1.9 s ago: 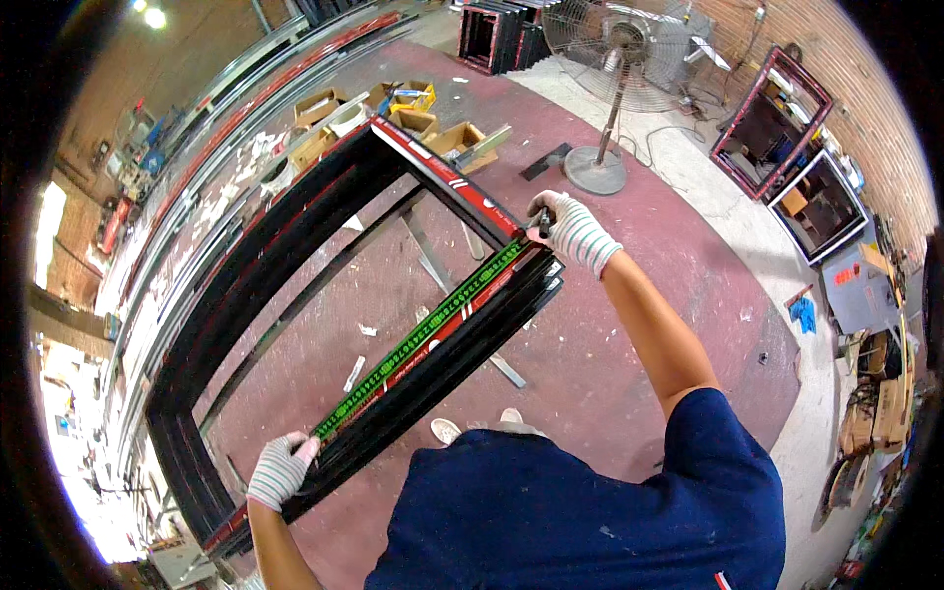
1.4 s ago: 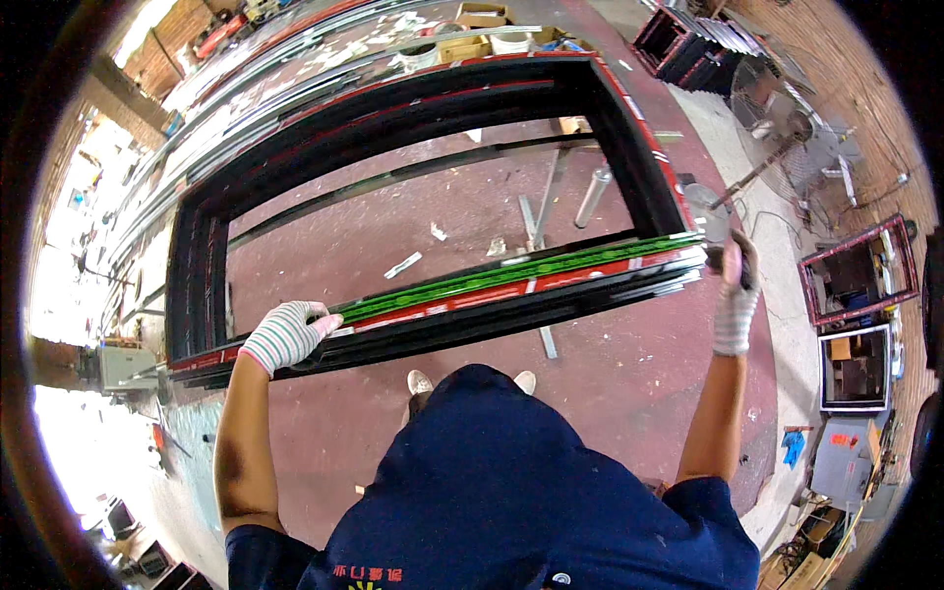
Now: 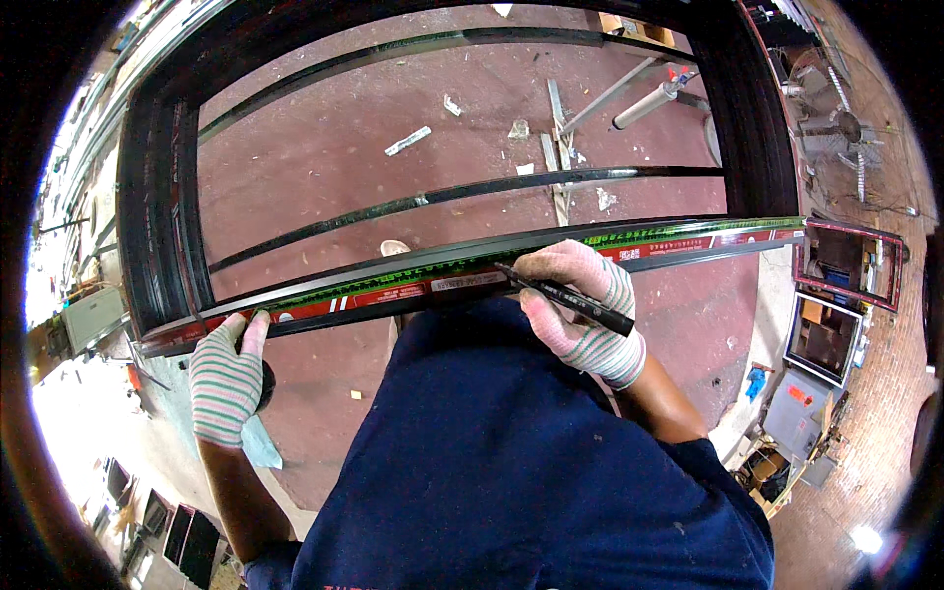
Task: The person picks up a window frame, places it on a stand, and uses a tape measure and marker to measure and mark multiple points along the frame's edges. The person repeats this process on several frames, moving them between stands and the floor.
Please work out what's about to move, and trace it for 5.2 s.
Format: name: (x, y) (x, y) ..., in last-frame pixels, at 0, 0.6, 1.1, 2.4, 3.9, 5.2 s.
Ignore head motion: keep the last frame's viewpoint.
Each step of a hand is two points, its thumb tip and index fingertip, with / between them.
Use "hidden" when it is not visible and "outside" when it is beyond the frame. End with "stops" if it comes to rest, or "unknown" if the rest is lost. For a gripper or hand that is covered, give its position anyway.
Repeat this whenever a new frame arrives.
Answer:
tape measure with green blade and black case: (443, 267) (448, 263) (442, 263) (442, 261) (357, 65) (308, 293)
black marker pen: (572, 299) (559, 296) (548, 297) (551, 302) (559, 294) (752, 224)
left hand: (263, 317)/(236, 323) (259, 310)/(242, 321) (251, 305)/(242, 313) (250, 299)/(250, 324) (424, 223)/(467, 238) (195, 308)/(231, 327)
right hand: (529, 297)/(527, 269) (513, 300)/(511, 274) (505, 297)/(502, 270) (507, 306)/(500, 283) (526, 320)/(518, 193) (726, 226)/(741, 214)

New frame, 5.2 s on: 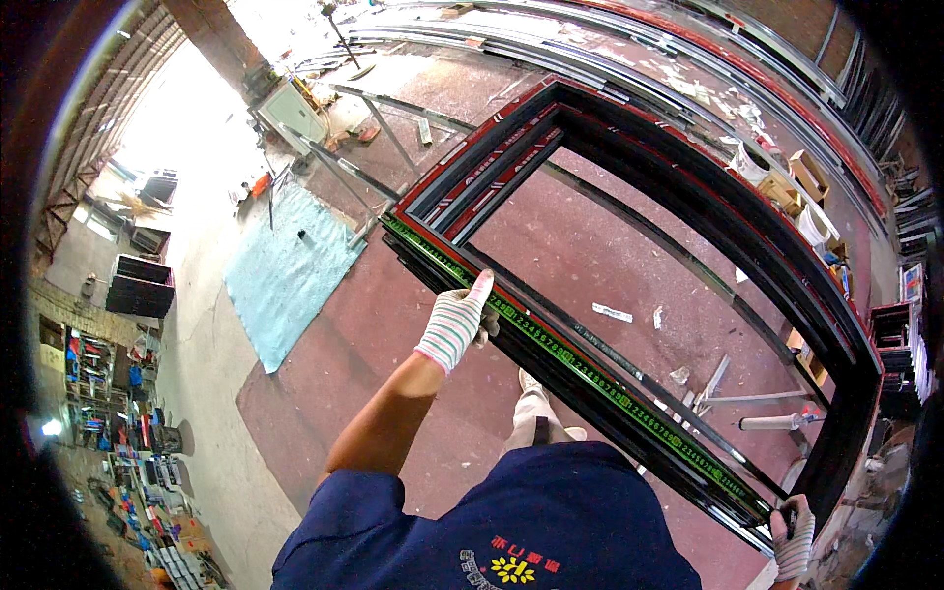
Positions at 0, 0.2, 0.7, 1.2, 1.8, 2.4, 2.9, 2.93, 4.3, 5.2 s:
tape measure with green blade and black case: (575, 361) (576, 368) (656, 438) (652, 444) (619, 467) (696, 509) outside outside hidden hidden
black marker pen: (791, 521) (789, 530) (768, 534) (764, 538) (696, 589) outside outside outside outside outside
left hand: (489, 269)/(488, 309) (489, 270)/(483, 310) (460, 255)/(445, 285) (461, 268)/(453, 292) (435, 210)/(453, 217) (638, 580)/(625, 566) outside outside unknown
right hand: (777, 515)/(789, 513) (775, 522)/(786, 521) (760, 516)/(773, 518) (757, 524)/(769, 522) (695, 572)/(709, 574) outside/(583, 586) outside outside outside outside

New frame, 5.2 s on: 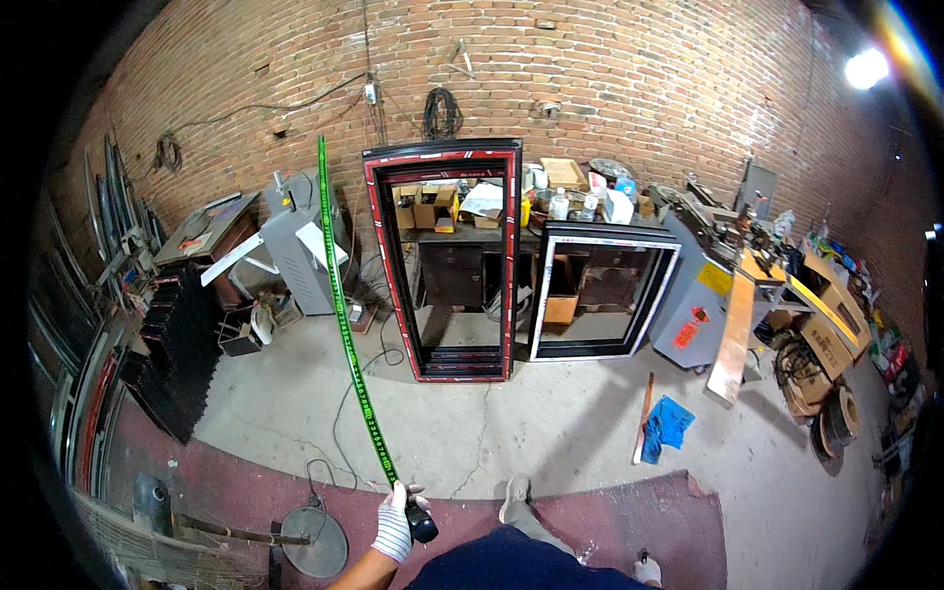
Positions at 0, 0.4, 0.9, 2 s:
tape measure with green blade and black case: (354, 361) (311, 286) (306, 260) (290, 270)
black marker pen: (596, 486) (568, 383) (504, 283) hidden
tall black window frame with red film: (450, 265) (450, 265) (470, 253) (446, 264)
left hand: (394, 481)/(417, 491) (368, 397)/(390, 405) (360, 332)/(378, 341) (387, 273)/(403, 281)
right hand: (638, 563)/(639, 566) (565, 388)/(566, 383) (501, 281)/(496, 283) (403, 182)/(401, 187)

